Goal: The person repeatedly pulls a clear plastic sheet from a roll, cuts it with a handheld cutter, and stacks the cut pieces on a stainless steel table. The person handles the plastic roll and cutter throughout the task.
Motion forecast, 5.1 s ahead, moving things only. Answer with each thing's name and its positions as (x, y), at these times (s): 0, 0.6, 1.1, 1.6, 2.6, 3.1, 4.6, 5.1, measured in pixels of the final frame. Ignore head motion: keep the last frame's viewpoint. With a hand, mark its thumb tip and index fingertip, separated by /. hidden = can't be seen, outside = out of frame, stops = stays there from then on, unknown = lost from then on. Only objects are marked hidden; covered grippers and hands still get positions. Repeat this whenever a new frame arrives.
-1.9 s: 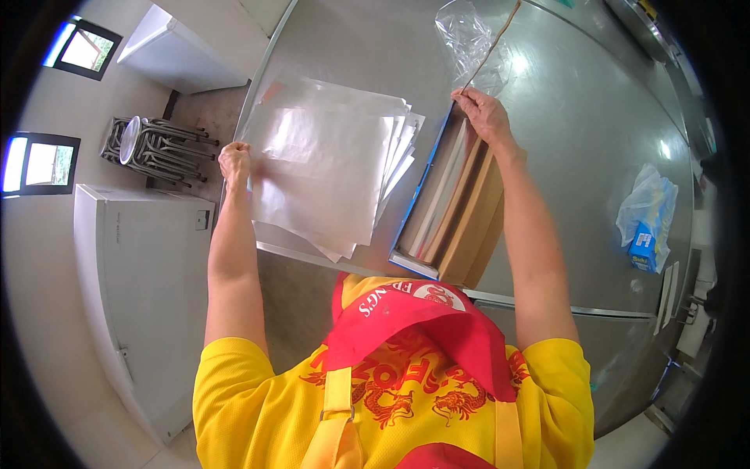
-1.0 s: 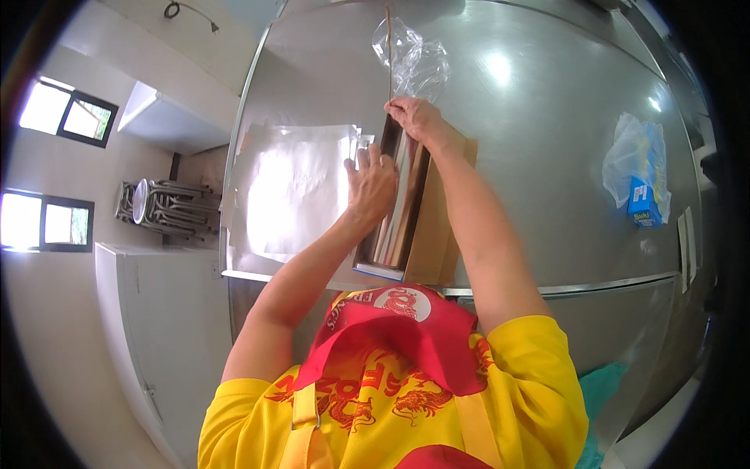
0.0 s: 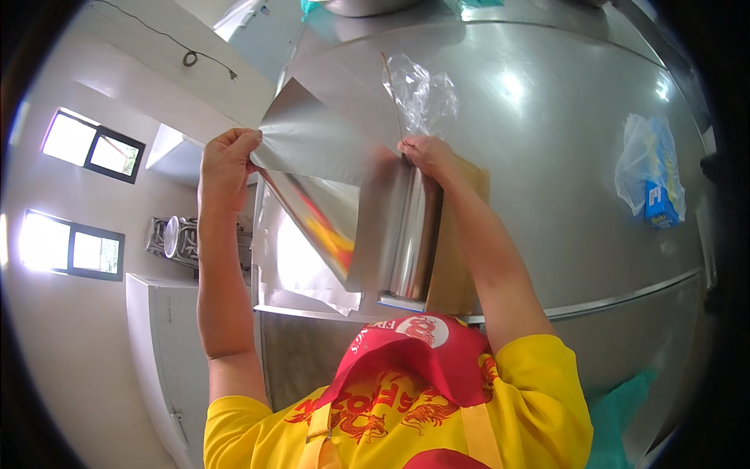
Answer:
thin wooden stick: (394, 97) (398, 95) (425, 90) (414, 102) (391, 96) (394, 96) (400, 94) (394, 96)
aluminum foil sheet: (326, 182) (308, 227) (319, 244) (290, 253) (290, 253) hidden hidden hidden
aluminum foil sheet: hidden hidden hidden hidden (343, 203) (300, 206) (314, 248) (314, 248)
left hand: (258, 133)/(264, 136) (236, 200)/(237, 202) (270, 232)/(268, 234) (353, 223)/(349, 210) (267, 151)/(270, 155) (216, 154)/(221, 162) (404, 216)/(397, 209) (309, 169)/(310, 171)

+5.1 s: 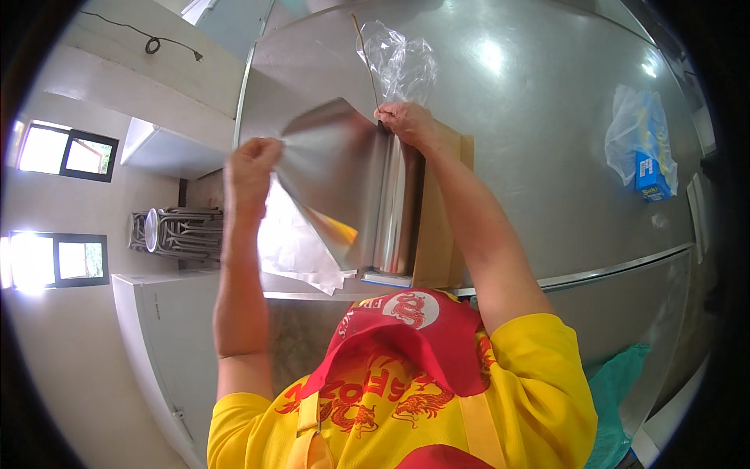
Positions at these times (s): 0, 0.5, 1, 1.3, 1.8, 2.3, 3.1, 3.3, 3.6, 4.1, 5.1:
thin wooden stick: (367, 61) (374, 60) (393, 56) (393, 55) (382, 64) (361, 62) (368, 60) (374, 61) (391, 54) (385, 62) (362, 61)
aluminum foil sheet: (332, 176) (272, 180) (305, 222) (304, 228) (278, 228) (278, 228) hidden hidden hidden hidden hidden
aluminum foil sheet: hidden hidden hidden hidden hidden (362, 194) (259, 183) (275, 197) (295, 218) (282, 222) (282, 222)
left hand: (278, 144)/(279, 145) (181, 136)/(189, 139) (241, 216)/(239, 220) (243, 215)/(240, 215) (390, 193)/(380, 183) (333, 163)/(331, 164) (177, 142)/(184, 146) (203, 176)/(207, 179) (244, 216)/(244, 218) (269, 201)/(260, 191) (334, 157)/(332, 159)

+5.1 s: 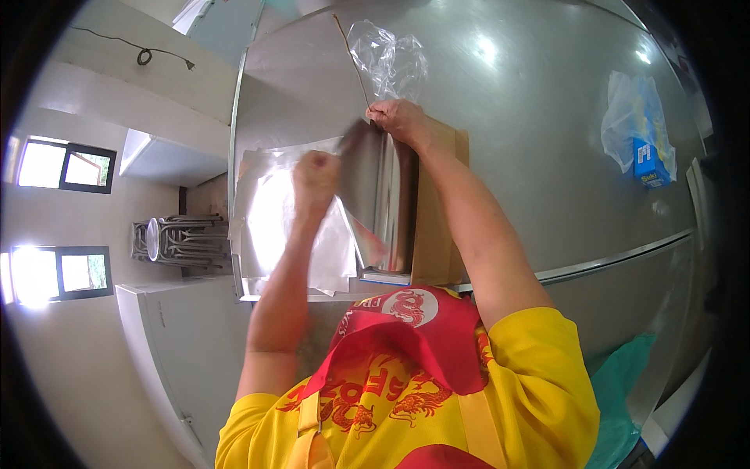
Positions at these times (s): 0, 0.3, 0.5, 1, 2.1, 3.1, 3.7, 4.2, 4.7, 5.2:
thin wooden stick: (353, 61) (355, 62) (355, 62) (363, 60) (372, 67) (358, 61) (361, 60) (381, 52) (376, 63) (360, 59)
aluminum foil sheet: (359, 190) (295, 170) (272, 175) (291, 210) (287, 224) hidden hidden hidden hidden hidden
aluminum foil sheet: hidden hidden hidden hidden hidden (300, 182) (263, 188) (306, 219) (287, 218) (287, 218)
left hand: (328, 158)/(327, 160) (211, 133)/(219, 131) (171, 125)/(181, 128) (217, 208)/(218, 211) (327, 201)/(323, 189) (238, 138)/(243, 142) (172, 154)/(179, 158) (246, 224)/(246, 227) (302, 196)/(294, 186) (367, 173)/(362, 171)

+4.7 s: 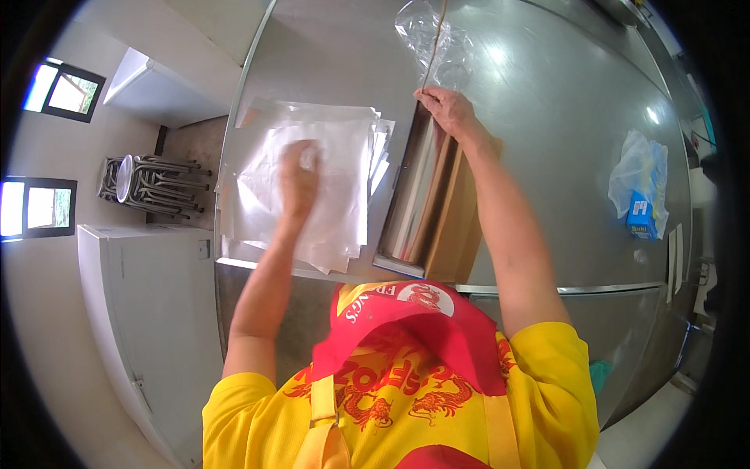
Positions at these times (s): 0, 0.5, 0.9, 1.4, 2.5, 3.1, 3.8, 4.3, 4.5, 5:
thin wooden stick: (435, 46) (420, 36) (418, 35) (427, 38) (426, 40) (417, 37) (428, 37) (445, 41) (437, 44) (423, 35)
aluminum foil sheet: hidden hidden (341, 131) (300, 154) (324, 203) (324, 203) hidden hidden hidden hidden
aluminum foil sheet: hidden hidden hidden hidden hidden (430, 152) (302, 163) (300, 191) (309, 192) (309, 192)
left hand: (316, 158)/(311, 145) (395, 152)/(389, 148) (251, 60)/(256, 63) (208, 111)/(209, 119) (406, 168)/(398, 162) (315, 88)/(315, 95) (210, 130)/(212, 133) (228, 167)/(224, 166) (263, 164)/(257, 153) (406, 175)/(402, 156)

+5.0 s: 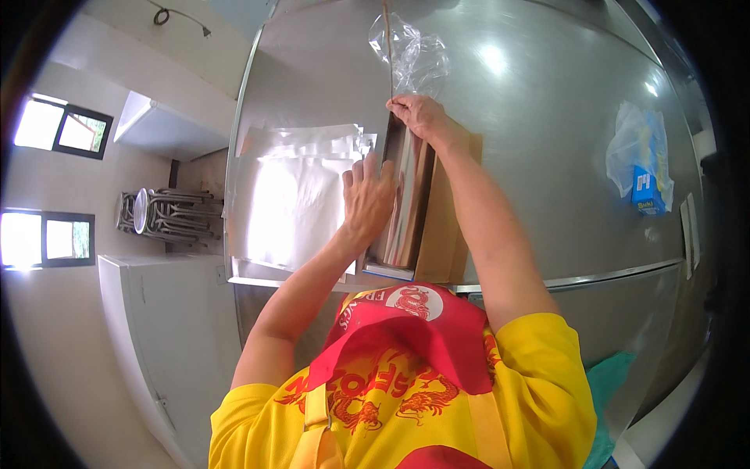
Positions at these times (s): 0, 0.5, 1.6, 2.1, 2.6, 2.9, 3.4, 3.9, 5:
thin wooden stick: (389, 49) (382, 50) (382, 50) (396, 50) (408, 51) (398, 58) (380, 52) (382, 51) (406, 58)
aluminum foil sheet: hidden hidden (291, 155) (305, 197) (308, 208) (298, 202) (298, 202) hidden hidden
aluminum foil sheet: hidden hidden hidden hidden hidden hidden hidden (320, 155) (299, 215)
left hand: (390, 185)/(384, 167) (389, 180)/(382, 171) (189, 96)/(198, 96) (237, 185)/(236, 188) (238, 192)/(235, 189) (386, 188)/(384, 173) (382, 160)/(377, 157) (234, 98)/(240, 101) (235, 199)/(233, 203)

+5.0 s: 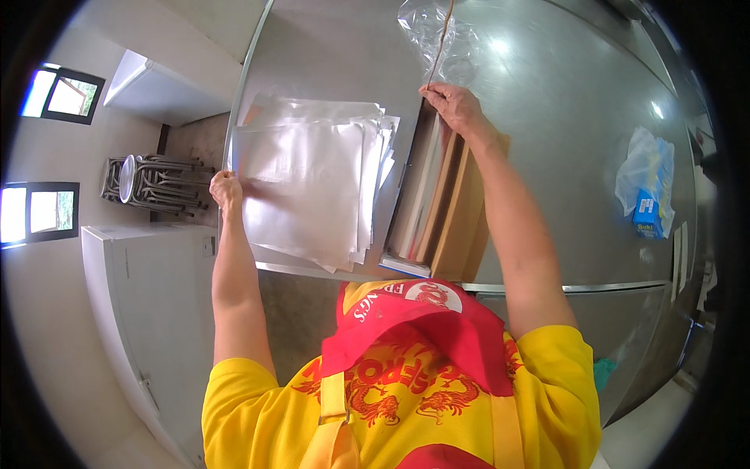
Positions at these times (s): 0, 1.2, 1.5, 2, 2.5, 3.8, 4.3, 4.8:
thin wooden stick: (442, 43) (418, 32) (421, 32) (433, 36) (435, 43) (421, 32) (425, 31) (436, 39)
aluminum foil sheet: (301, 191) (319, 228) hidden hidden hidden hidden hidden hidden
aluminum foil sheet: hidden (382, 156) (319, 138) (303, 145) (307, 174) (294, 181) hidden hidden
aluminum foil sheet: hidden hidden hidden hidden hidden (394, 171) (322, 132) (303, 152)
left hand: (233, 170)/(229, 173) (345, 98)/(341, 98) (235, 52)/(239, 61) (212, 59)/(221, 66) (234, 158)/(232, 162) (376, 127)/(372, 124) (228, 52)/(228, 59) (211, 101)/(214, 110)

